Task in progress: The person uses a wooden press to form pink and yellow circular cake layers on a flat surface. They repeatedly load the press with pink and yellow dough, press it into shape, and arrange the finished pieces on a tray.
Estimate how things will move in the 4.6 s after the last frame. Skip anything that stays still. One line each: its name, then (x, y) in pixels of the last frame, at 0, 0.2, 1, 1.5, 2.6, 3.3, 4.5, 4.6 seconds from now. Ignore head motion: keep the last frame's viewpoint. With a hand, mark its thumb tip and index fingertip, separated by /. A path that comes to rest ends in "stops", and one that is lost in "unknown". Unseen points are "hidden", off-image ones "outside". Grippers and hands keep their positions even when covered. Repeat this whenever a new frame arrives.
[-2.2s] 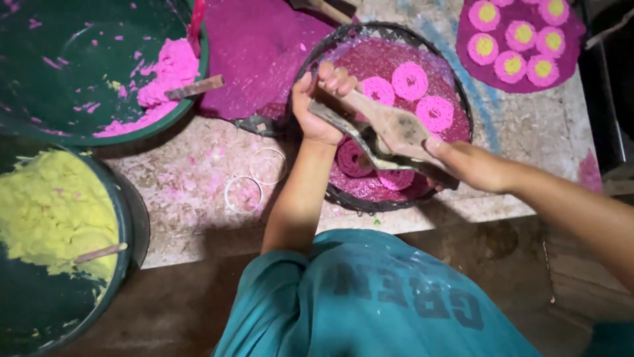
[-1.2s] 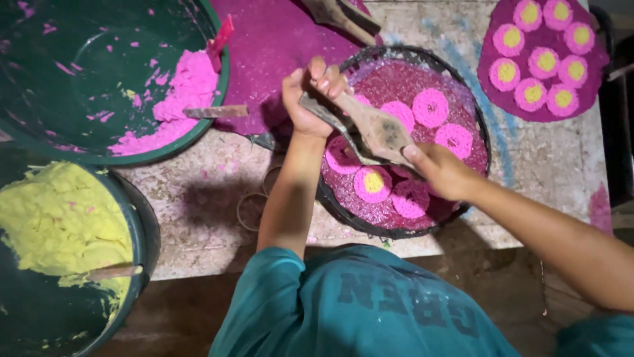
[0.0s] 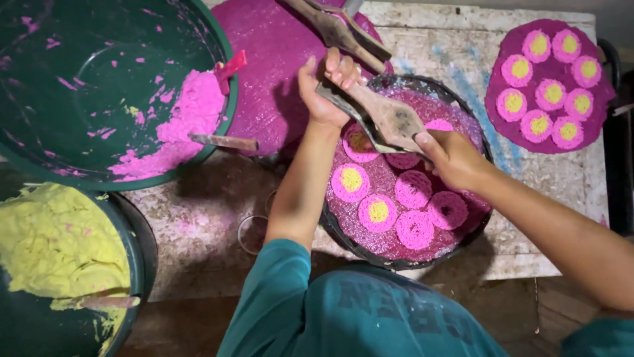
wooden dough press with brass nozzle: (388, 123) (388, 124) (436, 134) (457, 179) (455, 208) (493, 202) outside outside
left hand: (311, 57)/(327, 71) (316, 50)/(333, 65) (369, 65)/(383, 80) (393, 107)/(402, 119) (393, 143)/(401, 155) (437, 130)/(442, 142) outside outside
right hand: (419, 137)/(419, 153) (417, 139)/(416, 155) (462, 151)/(459, 160) (485, 193)/(484, 218) (483, 225)/(474, 235) (524, 217)/(519, 239) outside outside

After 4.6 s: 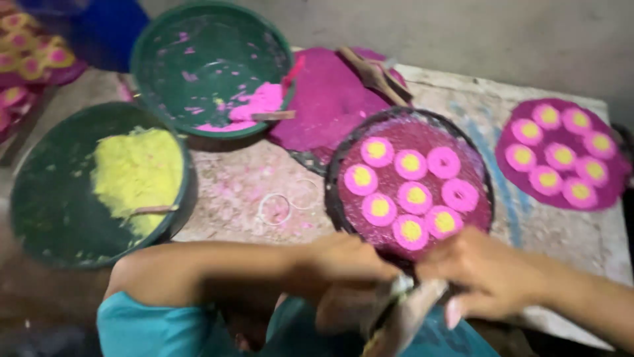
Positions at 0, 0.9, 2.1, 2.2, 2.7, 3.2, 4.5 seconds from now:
wooden dough press with brass nozzle: (391, 312) (185, 137) outside outside outside (276, 162) (351, 112)
wooden spatula coated in yellow dough: (151, 210) (151, 210) (120, 192) (133, 204) (155, 206) (317, 162) (370, 170)
left hand: (373, 306)/(383, 290) (189, 184)/(206, 188) (24, 206)/(16, 198) (27, 202)/(21, 196) (37, 170)/(18, 162) (275, 175)/(277, 139) (364, 115)/(341, 71)
right hand: (444, 322)/(435, 281) (227, 93)/(198, 65) (117, 188)/(119, 185) (129, 197)/(136, 195) (164, 197)/(141, 198) (336, 172)/(329, 155) (388, 195)/(387, 173)

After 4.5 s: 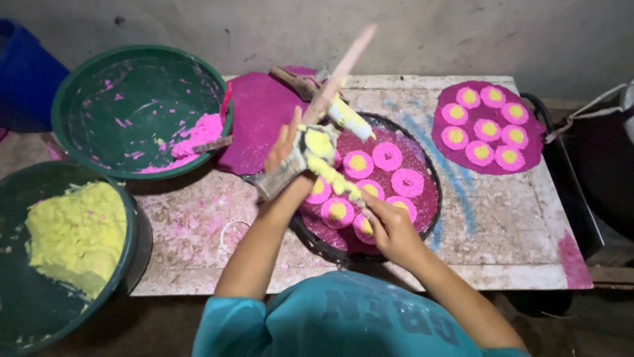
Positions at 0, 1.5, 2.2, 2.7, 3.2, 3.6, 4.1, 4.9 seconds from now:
wooden dough press with brass nozzle: (315, 139) (180, 209) (330, 227) (412, 183) (440, 167) (391, 205) (394, 214) (415, 199)
wooden spatula coated in yellow dough: (347, 188) (109, 235) stops
round black woven tray with magenta liner and cakes: (367, 188) (367, 188) (367, 188) (358, 182) (355, 188) (326, 151) stops
left hand: (328, 140)/(296, 102) (191, 260)/(208, 239) (336, 246)/(346, 226) (313, 224)/(283, 200) (286, 170)/(290, 155) (312, 143)/(353, 134) (333, 161)/(345, 159) (348, 145)/(363, 140)
right hand: (370, 211)/(363, 190) (187, 157)/(169, 119) (343, 248)/(352, 203) (410, 239)/(394, 205) (442, 219)/(428, 188) (442, 227)/(409, 238) (430, 235)/(428, 256) (461, 222)/(445, 247)

